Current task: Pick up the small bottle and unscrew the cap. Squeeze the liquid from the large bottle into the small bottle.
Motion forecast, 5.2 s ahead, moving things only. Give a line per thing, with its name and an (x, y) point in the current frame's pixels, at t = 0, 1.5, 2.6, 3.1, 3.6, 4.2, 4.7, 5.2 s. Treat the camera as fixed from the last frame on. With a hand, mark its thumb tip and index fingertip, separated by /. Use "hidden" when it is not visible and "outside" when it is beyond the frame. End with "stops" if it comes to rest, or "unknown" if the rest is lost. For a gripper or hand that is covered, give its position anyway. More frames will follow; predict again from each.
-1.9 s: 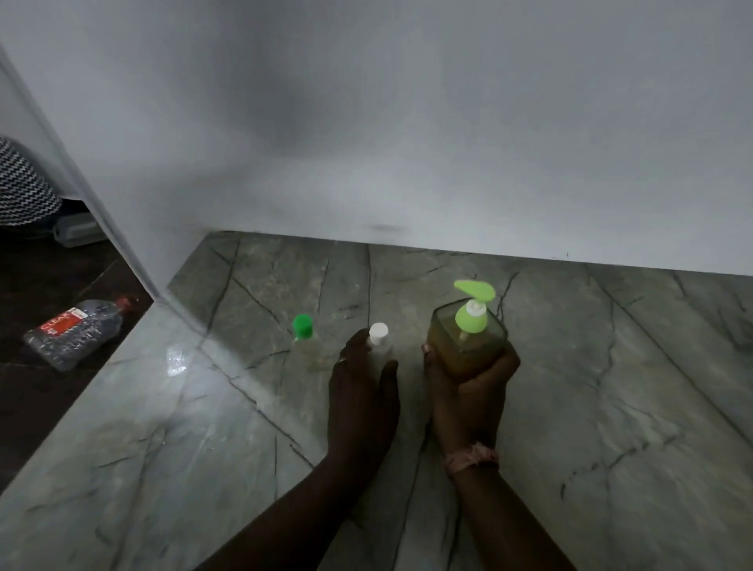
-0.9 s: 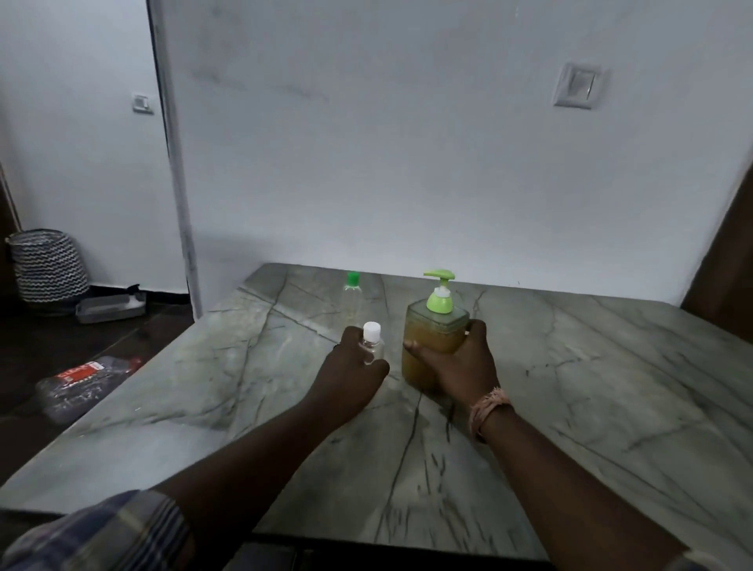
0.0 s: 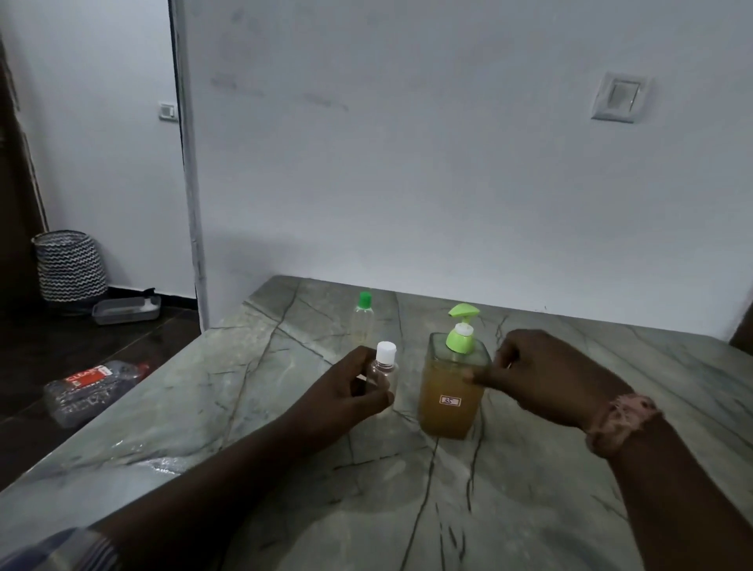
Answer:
small clear plastic bottle: (381, 378) (344, 368) (317, 347) (344, 346) (411, 342) (416, 342) (418, 341) (422, 346)
small white screw cap: (386, 352) (357, 351) (345, 389) (345, 395) hidden hidden hidden hidden
left hand: (394, 391)/(393, 363) (365, 384)/(373, 358) (341, 347)/(338, 331) (368, 346)/(365, 332) (427, 348)/(421, 330) (434, 348)/(430, 321) (407, 332)/(423, 329) (406, 344)/(432, 333)
right hand: (460, 371)/(494, 372) (362, 363)/(340, 341) (348, 392)/(351, 379) (434, 257)/(436, 272) (444, 281)/(441, 314) (449, 289)/(447, 307) (445, 286)/(443, 314) (446, 289)/(441, 316)

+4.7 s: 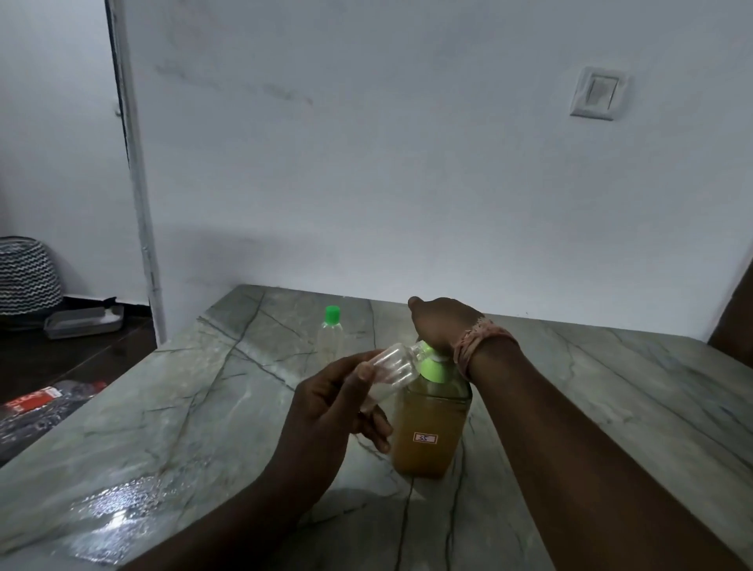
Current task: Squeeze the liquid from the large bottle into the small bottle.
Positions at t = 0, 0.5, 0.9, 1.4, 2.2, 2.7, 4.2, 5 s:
left hand: (371, 364)/(392, 356) (370, 380)/(403, 362) (359, 369)/(396, 372) stops
right hand: (419, 299)/(419, 330) (421, 304)/(415, 335) (419, 303)/(417, 322) (413, 297)/(415, 330) (413, 298)/(414, 326) (408, 295)/(416, 324) (419, 316)/(416, 318) (427, 317)/(431, 327)

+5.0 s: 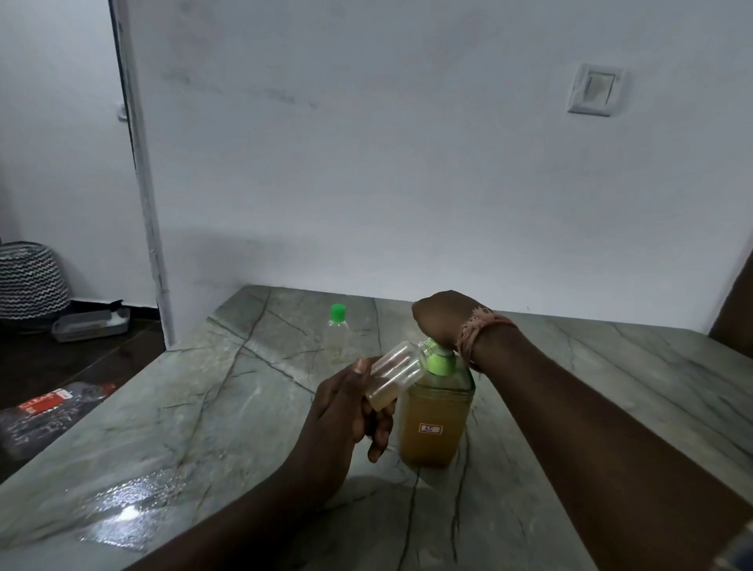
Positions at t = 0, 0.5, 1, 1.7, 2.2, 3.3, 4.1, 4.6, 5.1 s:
right hand: (430, 313)/(434, 323) (419, 307)/(431, 325) (413, 297)/(431, 324) (424, 309)/(430, 316) (418, 300)/(427, 326) (408, 301)/(426, 328) (421, 306)/(433, 325) stops

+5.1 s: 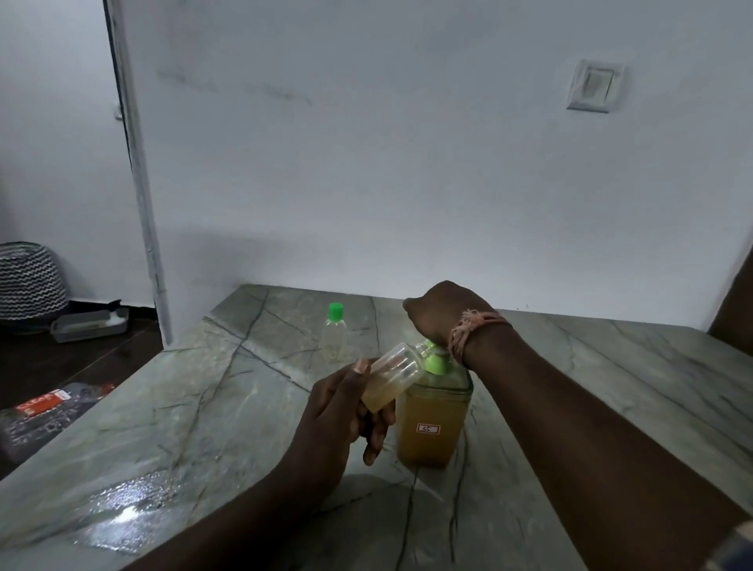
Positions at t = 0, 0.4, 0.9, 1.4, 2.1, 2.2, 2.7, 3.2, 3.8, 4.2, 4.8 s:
left hand: (365, 364)/(403, 363) (365, 364)/(404, 365) (366, 364)/(404, 365) (367, 364)/(406, 367) (364, 365)/(404, 364) (368, 365)/(406, 364) (375, 363)/(405, 358) (378, 368)/(398, 349) (382, 370)/(405, 363) (379, 370)/(405, 379) (379, 366)/(399, 390)
right hand: (417, 305)/(431, 323) (415, 304)/(430, 323) (408, 295)/(428, 318) (407, 293)/(428, 314) (412, 303)/(426, 320) (406, 297)/(426, 315) (408, 289)/(429, 311) (406, 295)/(427, 315) (403, 293)/(426, 314) (405, 295)/(427, 317) (409, 295)/(429, 316)

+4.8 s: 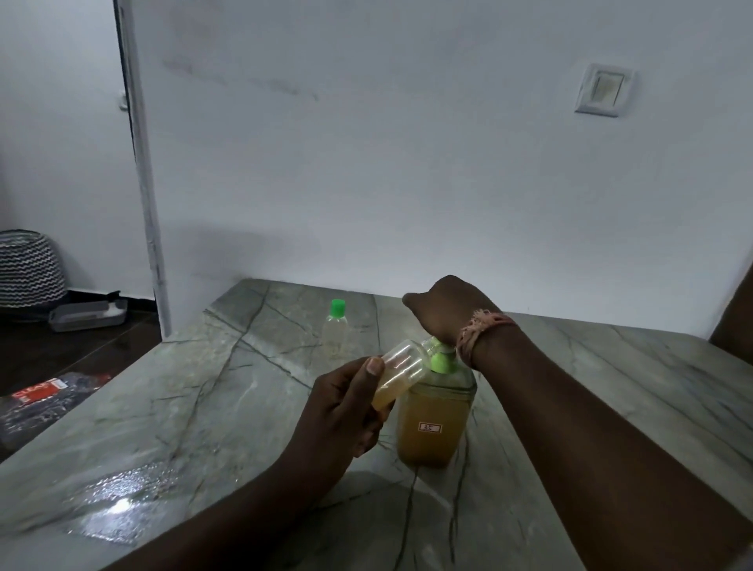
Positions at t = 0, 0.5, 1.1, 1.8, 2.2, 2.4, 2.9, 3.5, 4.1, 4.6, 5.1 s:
left hand: (383, 362)/(401, 388) (376, 363)/(396, 398) (378, 365)/(406, 371) (375, 362)/(402, 370) (378, 364)/(404, 383) (378, 364)/(404, 379) (378, 365)/(407, 381) (378, 363)/(407, 380) (378, 365)/(404, 383) (378, 366)/(407, 381) (380, 366)/(407, 375)

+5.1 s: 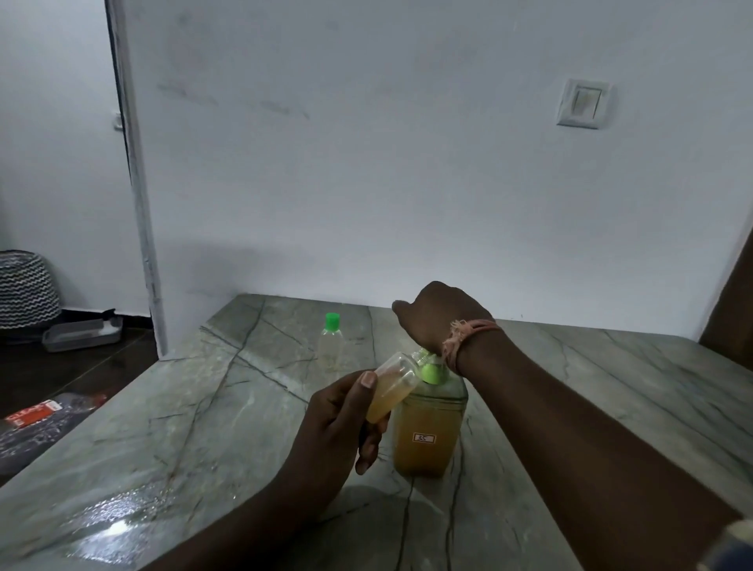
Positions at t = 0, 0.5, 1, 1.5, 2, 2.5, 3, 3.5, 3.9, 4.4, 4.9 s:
right hand: (404, 303)/(424, 326) (407, 309)/(424, 328) (406, 313)/(419, 331) (406, 308)/(422, 329) (405, 304)/(424, 325) (407, 300)/(425, 324) (407, 305)/(422, 328) (406, 309)/(402, 321) (410, 310)/(423, 331) (408, 306)/(424, 325) (404, 302)/(422, 322)

